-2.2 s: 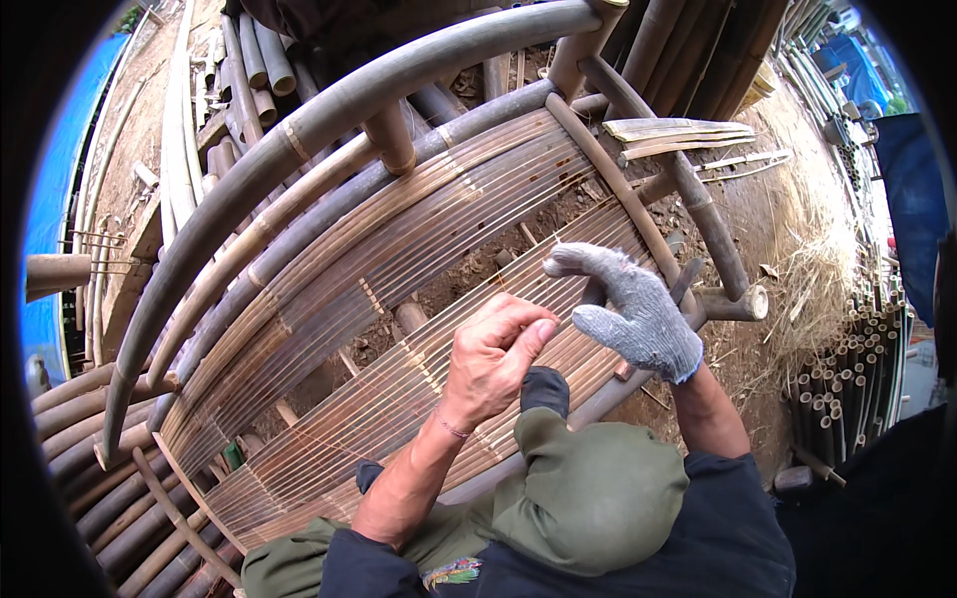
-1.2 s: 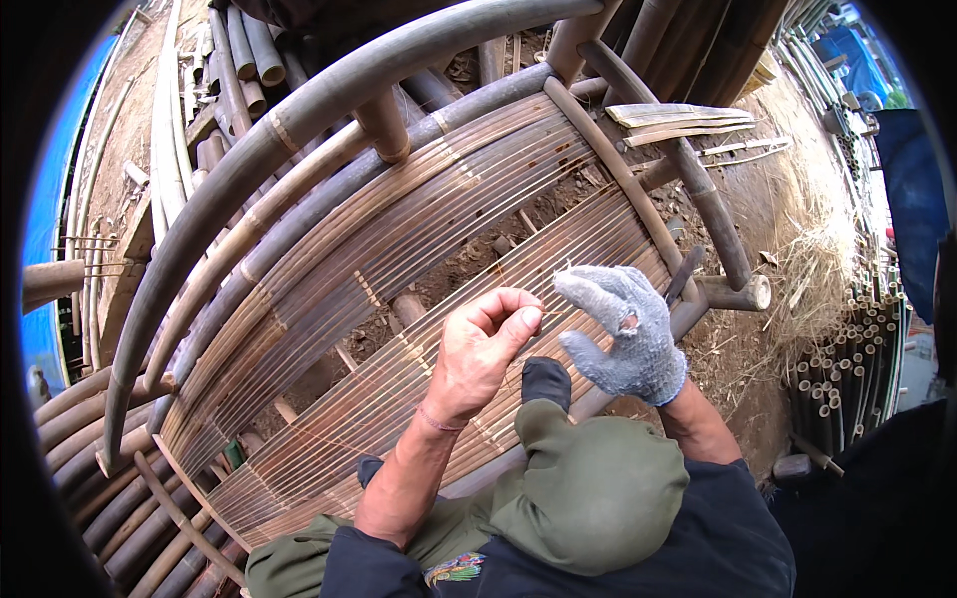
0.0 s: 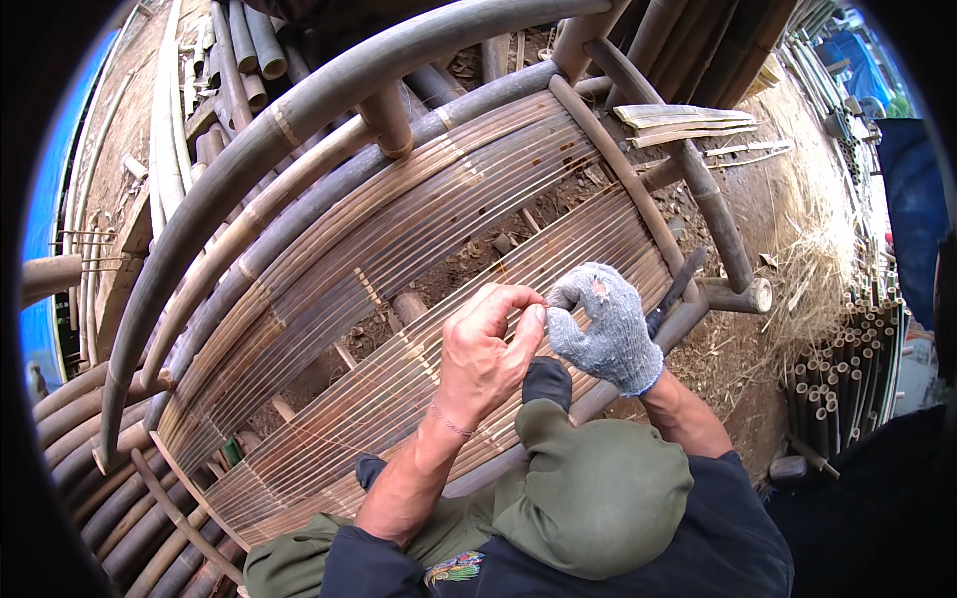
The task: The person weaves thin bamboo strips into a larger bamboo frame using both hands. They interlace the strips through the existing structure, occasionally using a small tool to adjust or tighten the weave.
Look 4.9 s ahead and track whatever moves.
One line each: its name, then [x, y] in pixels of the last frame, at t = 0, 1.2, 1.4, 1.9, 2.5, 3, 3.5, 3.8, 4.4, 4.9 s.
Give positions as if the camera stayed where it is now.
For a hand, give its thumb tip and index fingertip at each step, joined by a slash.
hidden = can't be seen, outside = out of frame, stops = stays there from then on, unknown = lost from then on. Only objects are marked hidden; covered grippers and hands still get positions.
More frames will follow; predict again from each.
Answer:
thin copper-colored binding wire: [546, 306] [612, 353] [657, 294] [550, 235] [524, 233] [608, 252] [602, 254] [551, 247] [562, 227] [568, 259]
left hand: [538, 309]/[532, 303] [609, 388]/[615, 379] [609, 305]/[607, 269] [502, 256]/[502, 251] [518, 246]/[517, 251] [512, 230]/[514, 232] [515, 219]/[517, 229] [522, 218]/[530, 231] [530, 249]/[526, 260] [528, 246]/[524, 245]
right hand: [550, 312]/[556, 305] [615, 293]/[590, 299] [700, 325]/[688, 316] [596, 196]/[600, 199] [545, 233]/[542, 216] [678, 253]/[675, 259] [848, 312]/[862, 308] [570, 255]/[580, 226] [616, 212]/[609, 216] [612, 280]/[607, 277]

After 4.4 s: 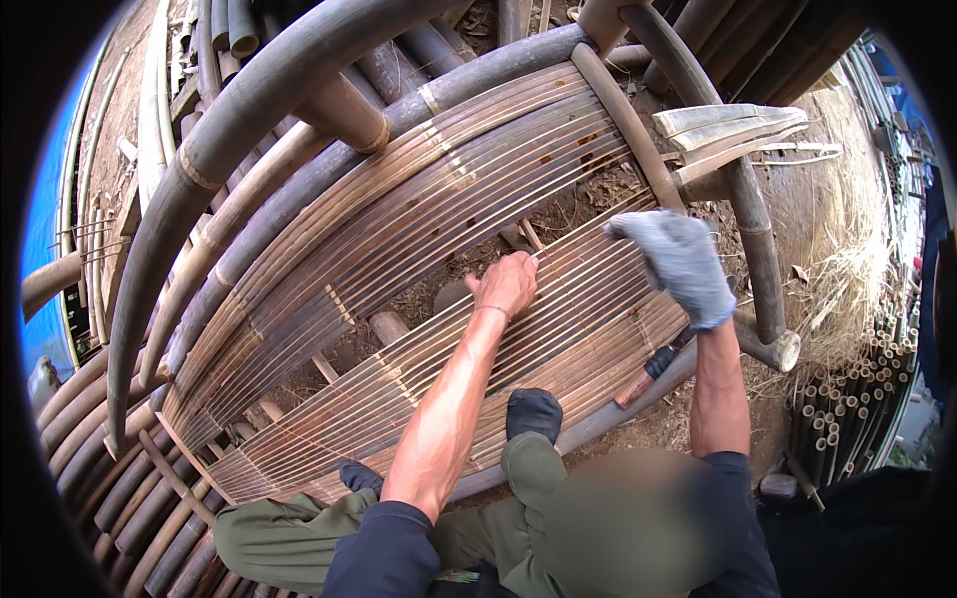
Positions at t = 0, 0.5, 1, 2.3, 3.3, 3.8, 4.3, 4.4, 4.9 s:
thin copper-colored binding wire: [571, 244] [575, 277] hidden [643, 241] [530, 253] [616, 264] [549, 244] stops
left hand: [532, 259]/[529, 267] [529, 259]/[527, 252] [331, 341]/[327, 333] [522, 234]/[526, 223] [526, 253]/[524, 253] [523, 234]/[518, 242] [528, 246]/[525, 262] [531, 248]/[528, 264] [532, 259]/[535, 263]
right hand: [638, 247]/[628, 248] [624, 308]/[619, 303] [618, 183]/[616, 168] [764, 252]/[759, 247] [537, 258]/[537, 237] [884, 393]/[885, 387] [574, 258]/[586, 239] [568, 252]/[580, 245] [598, 233]/[587, 260]

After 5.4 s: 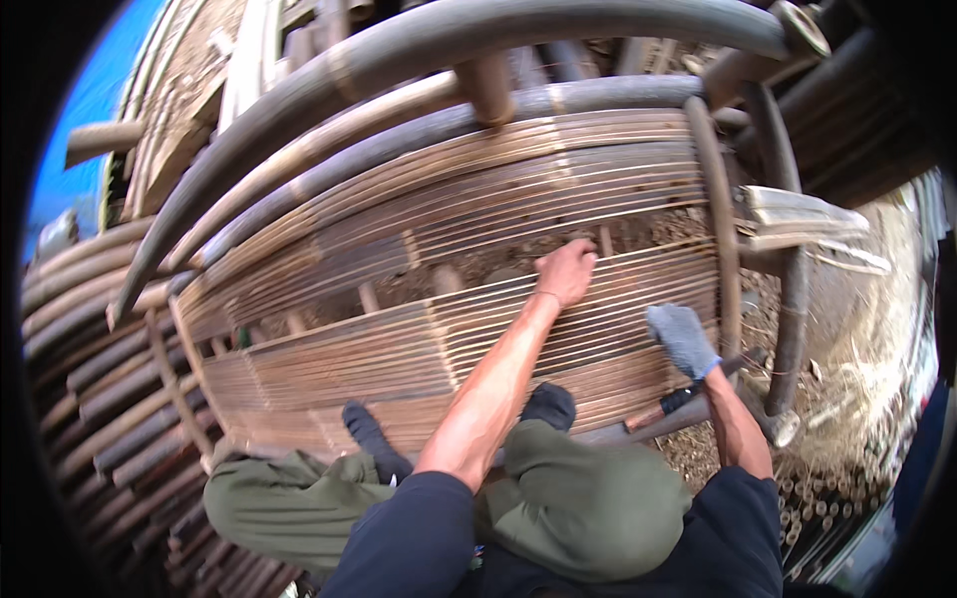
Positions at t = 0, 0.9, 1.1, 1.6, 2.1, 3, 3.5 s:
thin copper-colored binding wire: [622, 287] [441, 335] [404, 350] [410, 286] [377, 327] [390, 328] [397, 328]
left hand: [593, 255]/[591, 248] [408, 331]/[407, 325] [397, 345]/[403, 332] [381, 307]/[388, 303] [368, 306]/[372, 304] [284, 537]/[318, 531] [385, 320]/[389, 316]
right hand: [653, 330]/[655, 327] [477, 364]/[497, 317] [384, 376]/[413, 366] [442, 279]/[453, 280] [391, 307]/[397, 289] [550, 416]/[563, 393] [395, 355]/[411, 358]

